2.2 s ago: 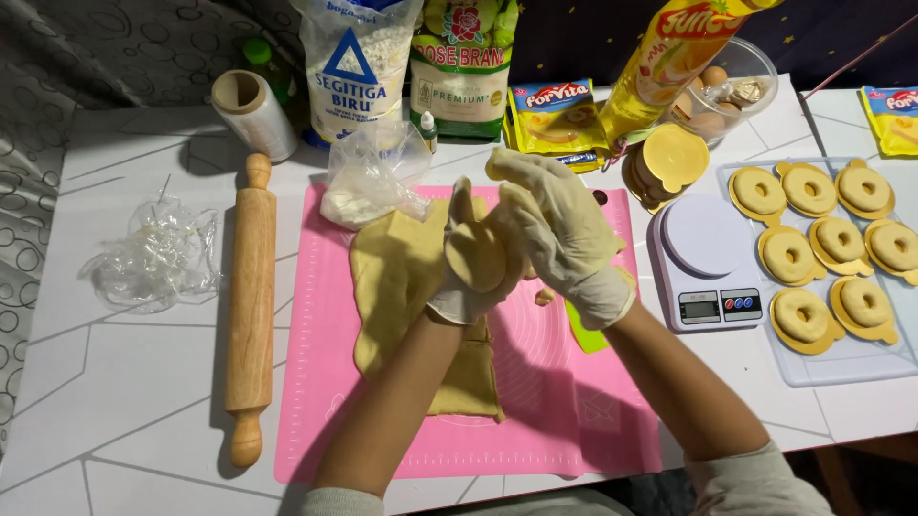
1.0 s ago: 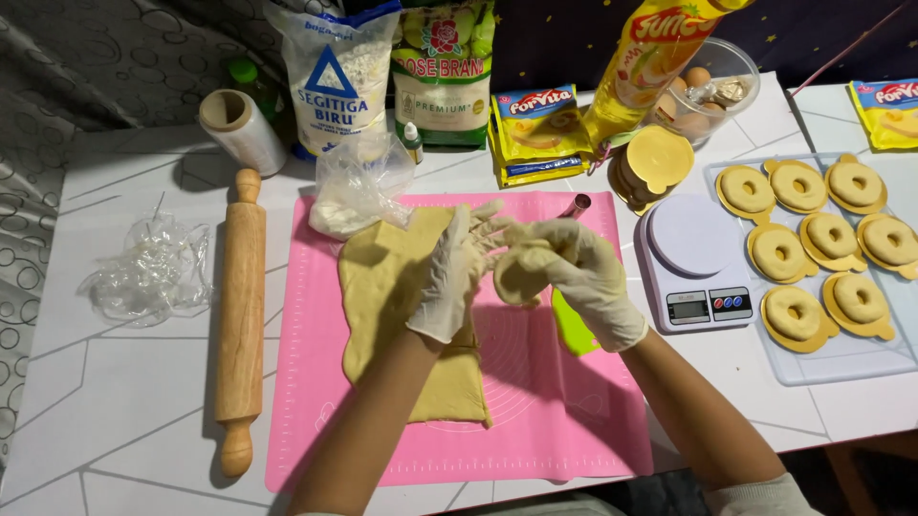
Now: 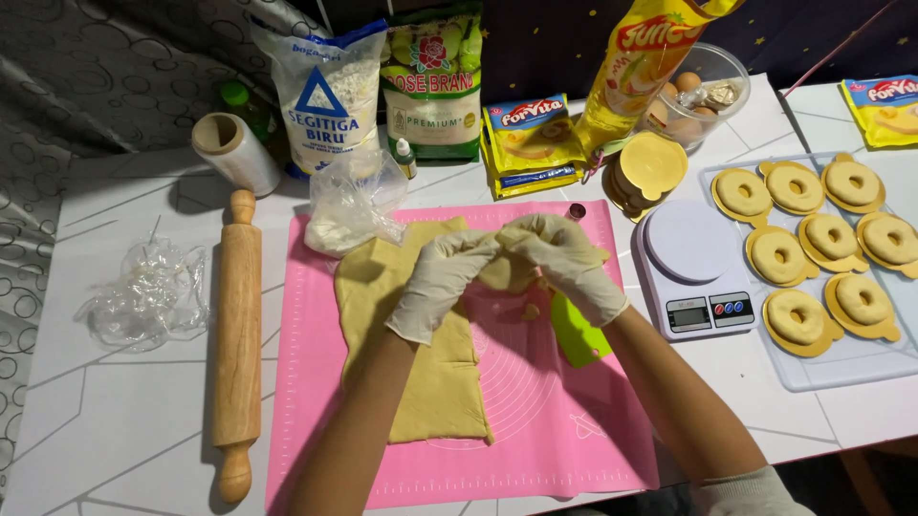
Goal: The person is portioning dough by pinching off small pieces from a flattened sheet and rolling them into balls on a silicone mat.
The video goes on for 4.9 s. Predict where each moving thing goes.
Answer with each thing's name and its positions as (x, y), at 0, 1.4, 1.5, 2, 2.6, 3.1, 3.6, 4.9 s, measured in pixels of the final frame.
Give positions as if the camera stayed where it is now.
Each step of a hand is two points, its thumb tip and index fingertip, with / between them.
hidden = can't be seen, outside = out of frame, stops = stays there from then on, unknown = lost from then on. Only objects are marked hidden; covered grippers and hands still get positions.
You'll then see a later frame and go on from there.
round piece of dough: (506, 265) (497, 220) (493, 211) (498, 222) (491, 213) stops
left hand: (503, 250)/(498, 233) (504, 257)/(482, 204) (496, 232)/(477, 200) (499, 239)/(488, 198) (492, 248)/(483, 201) (501, 261)/(480, 200) (503, 269)/(478, 204) (495, 217)/(475, 195)
right hand: (504, 232)/(503, 236) (500, 198)/(493, 183) (508, 195)/(499, 186) (496, 197)/(492, 180) (490, 210)/(494, 160) (496, 206)/(495, 176) (508, 199)/(504, 200) (492, 201)/(495, 167)

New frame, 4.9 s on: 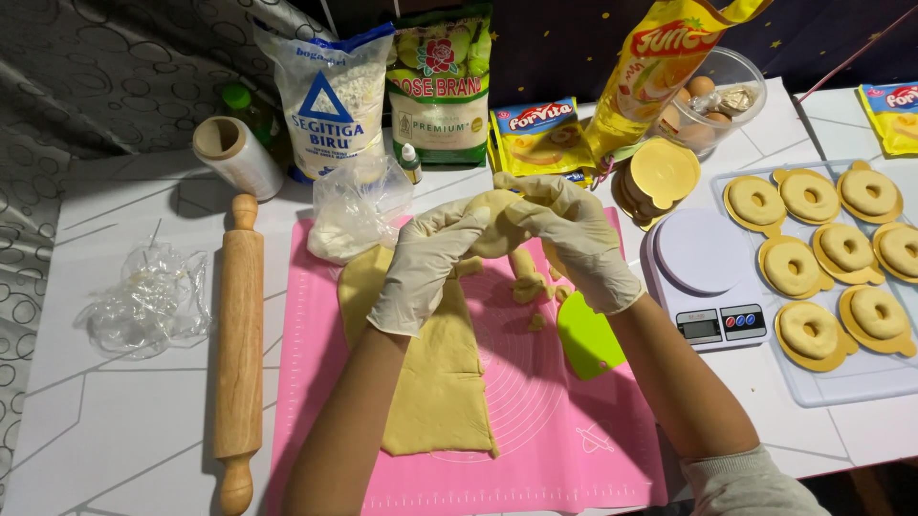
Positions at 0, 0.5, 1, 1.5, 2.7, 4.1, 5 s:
left hand: (502, 231)/(481, 206) (505, 219)/(495, 201) (489, 212)/(480, 196) (491, 217)/(485, 208) (496, 249)/(479, 207) (478, 225)/(470, 200) (479, 222)/(478, 213)
right hand: (500, 214)/(502, 179) (515, 204)/(514, 175) (509, 211)/(502, 188) (505, 226)/(502, 177) (503, 216)/(495, 181) (509, 223)/(502, 188) (515, 200)/(505, 189)

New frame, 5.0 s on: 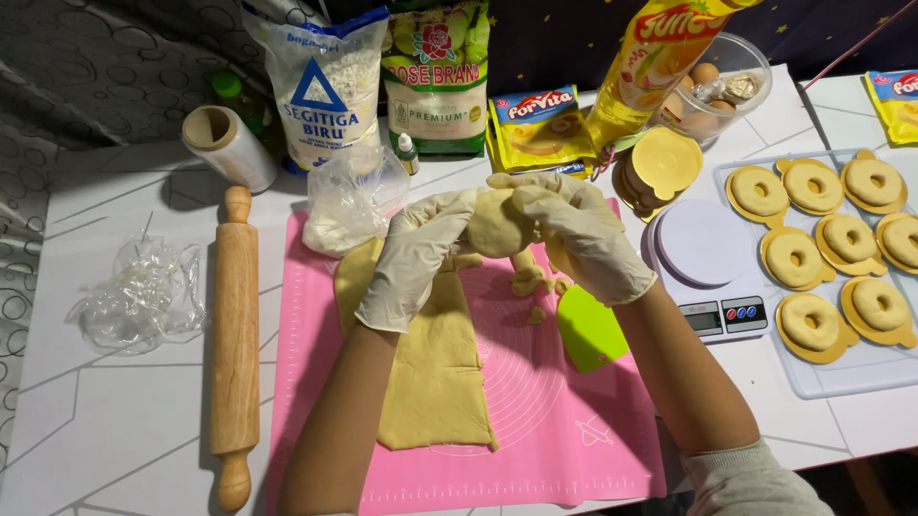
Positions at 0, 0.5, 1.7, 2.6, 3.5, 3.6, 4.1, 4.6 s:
round piece of dough: (498, 224) (497, 229) (496, 209) (504, 222) (486, 210) (491, 207) (482, 213) (497, 220)
left hand: (477, 215)/(476, 205) (485, 223)/(483, 213) (462, 210)/(477, 206) (495, 223)/(492, 203) (467, 224)/(473, 207) (466, 225)/(474, 206) (460, 238)/(476, 211) (481, 210)/(472, 199)
right hand: (513, 192)/(503, 181) (509, 193)/(496, 179) (508, 200)/(503, 171) (507, 199)/(506, 161) (500, 212)/(503, 162) (513, 205)/(515, 163) (511, 213)/(506, 173) (509, 199)/(502, 169)

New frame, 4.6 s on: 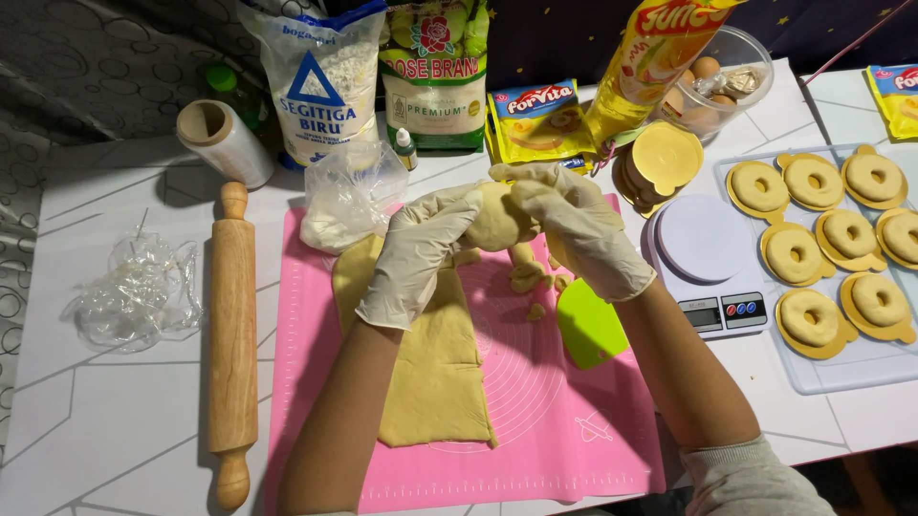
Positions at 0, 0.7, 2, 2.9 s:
round piece of dough: (498, 216) (505, 242) (491, 209) (490, 215)
left hand: (481, 206)/(472, 194) (500, 228)/(499, 213) (473, 208)/(469, 194) (478, 211)/(474, 192)
right hand: (511, 194)/(503, 164) (505, 223)/(496, 165) (512, 194)/(512, 165) (509, 200)/(498, 169)

